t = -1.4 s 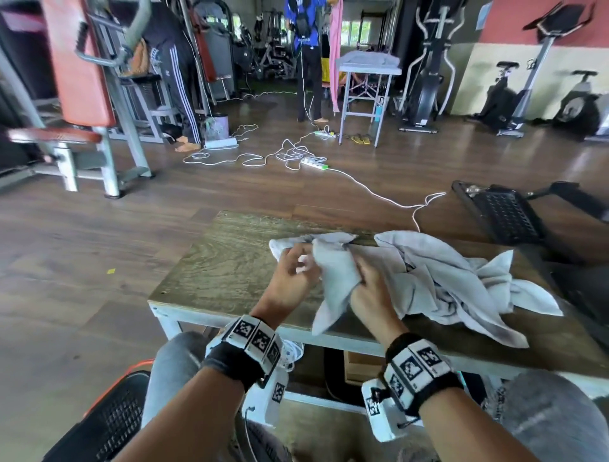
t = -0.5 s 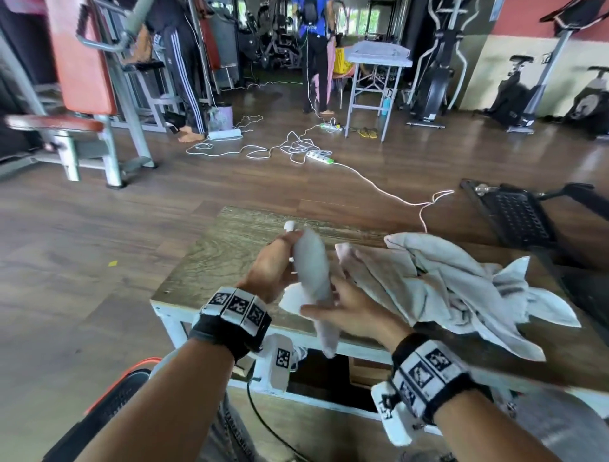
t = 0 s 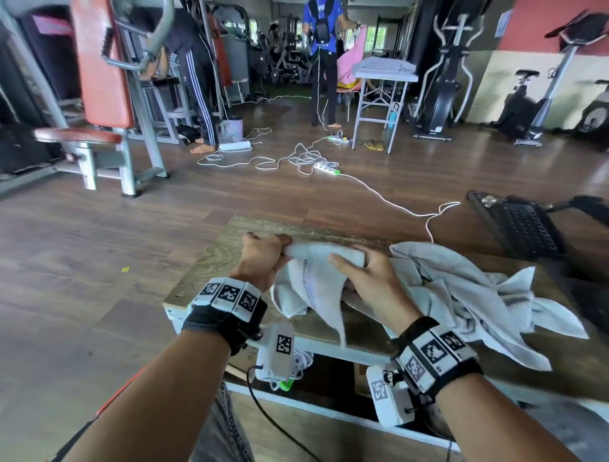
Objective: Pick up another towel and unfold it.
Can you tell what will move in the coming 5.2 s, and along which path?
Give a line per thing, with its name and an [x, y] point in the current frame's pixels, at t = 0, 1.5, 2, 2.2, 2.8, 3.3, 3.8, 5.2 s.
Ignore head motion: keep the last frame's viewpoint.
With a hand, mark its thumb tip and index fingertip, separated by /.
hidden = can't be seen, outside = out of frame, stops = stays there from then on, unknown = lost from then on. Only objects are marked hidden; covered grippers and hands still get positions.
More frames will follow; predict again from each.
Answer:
light grey towel with checkered stripe: [316, 278] [322, 299] [313, 273] [307, 306] [302, 317] [307, 136] [318, 177] [331, 200]
left hand: [291, 237]/[277, 238] [336, 223]/[327, 239] [270, 196]/[265, 213] [267, 262]/[258, 271] [294, 280]/[290, 281] [268, 107]/[268, 114] [267, 147]/[266, 147] [291, 175]/[297, 174]
right hand: [329, 255]/[331, 254] [340, 269]/[346, 281] [373, 256]/[377, 268] [354, 289]/[358, 299] [317, 284]/[304, 287] [350, 118]/[340, 117] [366, 163]/[361, 165] [379, 197]/[375, 201]

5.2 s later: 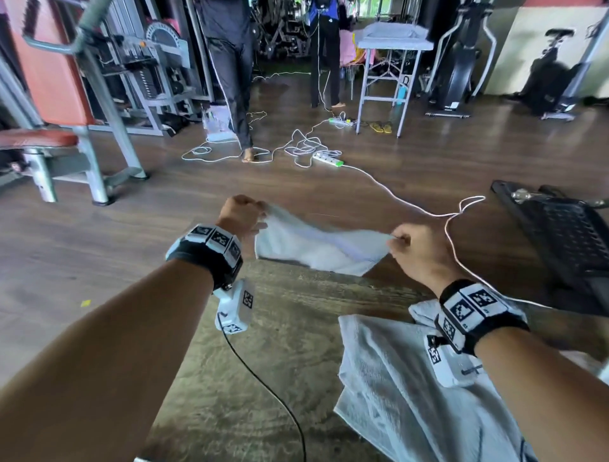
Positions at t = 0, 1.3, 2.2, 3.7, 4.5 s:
light grey towel with checkered stripe: [322, 246] outside [268, 399] outside outside
left hand: [262, 208]/[270, 208] [74, 396]/[79, 409] [177, 314]/[175, 321] [162, 373]/[158, 342] [361, 405]/[370, 389]
right hand: [394, 241]/[389, 248] [414, 417]/[416, 429] [359, 303]/[363, 317] [494, 361]/[513, 363] [399, 416]/[392, 424]

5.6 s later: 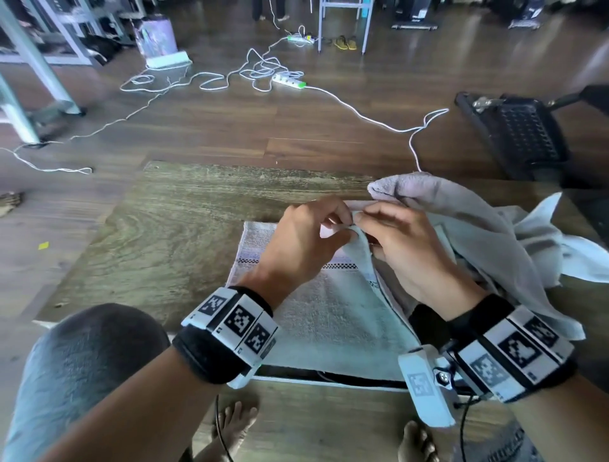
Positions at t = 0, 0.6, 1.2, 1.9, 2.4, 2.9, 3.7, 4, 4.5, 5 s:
light grey towel with checkered stripe: [328, 307] [329, 307] [331, 308] [330, 307] [330, 307] [330, 306] [330, 300] [262, 228] [187, 209] [212, 327]
left hand: [351, 235]/[346, 227] [346, 217]/[339, 214] [347, 216]/[343, 212] [348, 225]/[345, 223] [353, 222]/[348, 224] [351, 251]/[333, 256] [200, 218]/[201, 223] [77, 113]/[63, 84] [19, 240]/outside [87, 352]/[94, 347]
right hand: [351, 214]/[349, 214] [364, 211]/[357, 208] [360, 214]/[358, 210] [355, 220]/[355, 215] [350, 228]/[352, 220] [364, 215]/[364, 212] [466, 182]/[456, 176] [413, 90]/[406, 85] [331, 180]/[325, 181] [318, 270]/[312, 269]

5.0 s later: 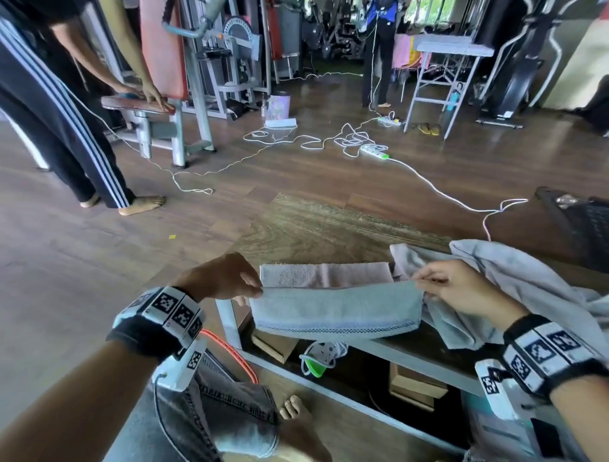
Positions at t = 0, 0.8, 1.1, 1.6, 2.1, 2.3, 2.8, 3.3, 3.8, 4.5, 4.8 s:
light grey towel with checkered stripe: [335, 303] [329, 292] [329, 243] [329, 279] [330, 279] [330, 278] [329, 285] [329, 286] [328, 288] [330, 294] [353, 290]
left hand: [261, 294]/[263, 293] [269, 267]/[268, 266] [267, 220]/[265, 217] [279, 289]/[254, 298] [261, 290]/[257, 292] [295, 295]/[290, 285] [334, 281]/[333, 269] [317, 282]/[309, 260] [292, 281]/[275, 262] [284, 287]/[272, 293] [341, 248]/[335, 243]
right hand: [415, 285]/[410, 284] [386, 265]/[387, 273] [402, 228]/[395, 228] [396, 294]/[401, 300] [406, 301]/[407, 301] [379, 308]/[375, 295] [336, 290]/[333, 271] [339, 289]/[350, 264] [348, 292]/[362, 269] [351, 298]/[366, 274] [391, 277]/[379, 280]

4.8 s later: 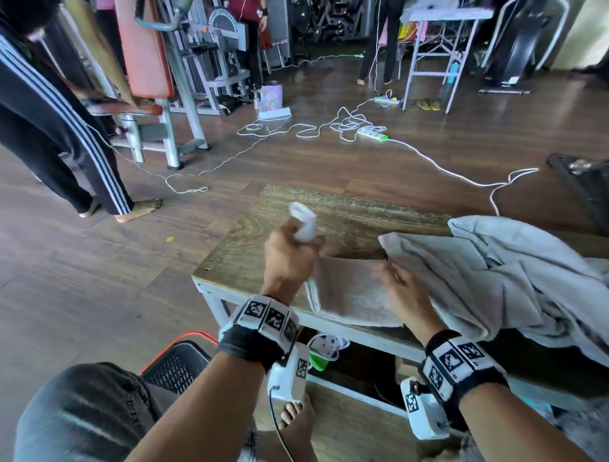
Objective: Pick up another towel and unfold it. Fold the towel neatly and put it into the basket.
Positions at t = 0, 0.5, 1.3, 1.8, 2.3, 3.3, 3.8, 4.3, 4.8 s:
light grey towel with checkered stripe: [341, 281] [361, 286] [355, 285] [354, 286] [353, 291] [266, 277] [85, 315] [92, 412] [176, 414]
left hand: [322, 237]/[315, 232] [373, 328]/[371, 278] [360, 291]/[365, 281] [347, 282]/[341, 260] [346, 290]/[324, 290] [227, 255]/[236, 261] [19, 297]/[34, 307] [66, 404]/[66, 418] [157, 420]/[159, 416]
right hand: [381, 263]/[370, 268] [387, 280]/[390, 266] [367, 284]/[366, 264] [359, 289]/[363, 262] [355, 290]/[363, 262] [289, 251]/[318, 205] [120, 274]/[139, 241] [121, 388]/[126, 356] [179, 403]/[188, 392]

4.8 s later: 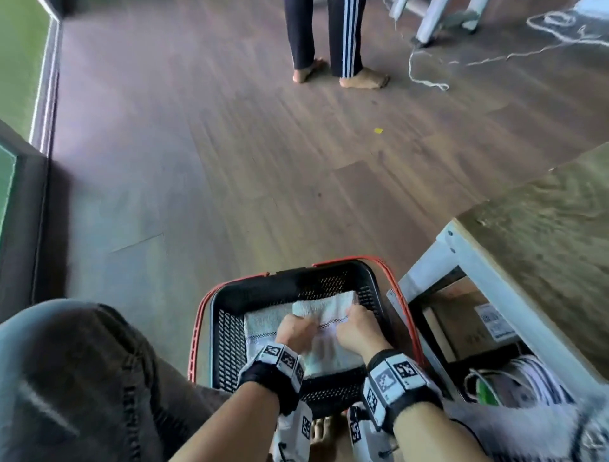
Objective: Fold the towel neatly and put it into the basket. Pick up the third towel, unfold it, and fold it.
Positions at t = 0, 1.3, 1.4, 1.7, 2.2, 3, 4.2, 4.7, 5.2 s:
left hand: [310, 321]/[310, 314] [320, 283]/[316, 287] [325, 267]/[317, 268] [351, 234]/[341, 231] outside outside unknown
right hand: [339, 328]/[345, 318] [341, 277]/[345, 285] [345, 263]/[348, 269] [402, 234]/[396, 236] outside outside unknown

